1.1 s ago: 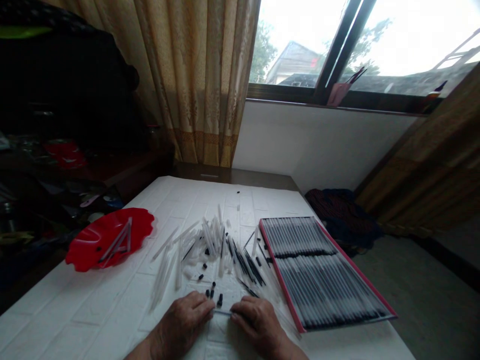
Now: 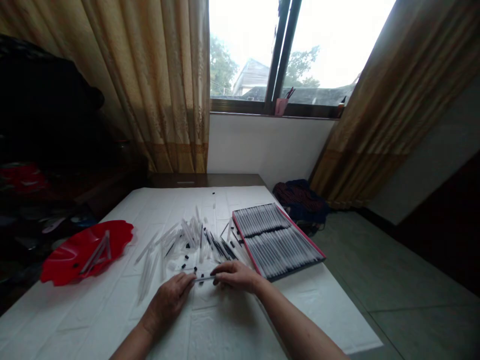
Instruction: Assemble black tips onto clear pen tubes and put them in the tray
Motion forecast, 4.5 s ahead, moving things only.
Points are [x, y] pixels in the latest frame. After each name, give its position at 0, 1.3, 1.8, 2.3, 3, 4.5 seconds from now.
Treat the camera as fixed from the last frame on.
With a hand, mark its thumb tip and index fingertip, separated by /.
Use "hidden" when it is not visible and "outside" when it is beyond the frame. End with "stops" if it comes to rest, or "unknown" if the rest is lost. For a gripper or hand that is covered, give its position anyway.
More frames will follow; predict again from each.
clear pen tube with black tip: [205, 279] [289, 236] [285, 243] hidden hidden hidden
left hand: [192, 285]/[198, 279] [183, 279]/[186, 268] unknown
right hand: [215, 278]/[210, 278] [295, 238]/[296, 239] [295, 247]/[295, 249] [286, 255]/[285, 256] [237, 256]/[236, 258] [242, 259]/[233, 253]

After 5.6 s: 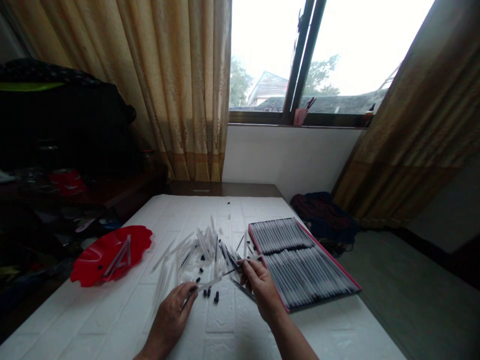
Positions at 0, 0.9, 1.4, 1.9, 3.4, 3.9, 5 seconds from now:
clear pen tube: [208, 284] [203, 279] [209, 282] [211, 284] [211, 285] [213, 289] [214, 293]
small black pen tip: [217, 294] [218, 294] [226, 278] [223, 280] [223, 282] [225, 284] [227, 290]
right hand: [243, 261]/[238, 265] [223, 293]/[213, 290] [226, 278]/[225, 276] [222, 282]/[220, 275] [225, 282]/[223, 284] [227, 280]/[226, 293] [229, 293]/[225, 291]

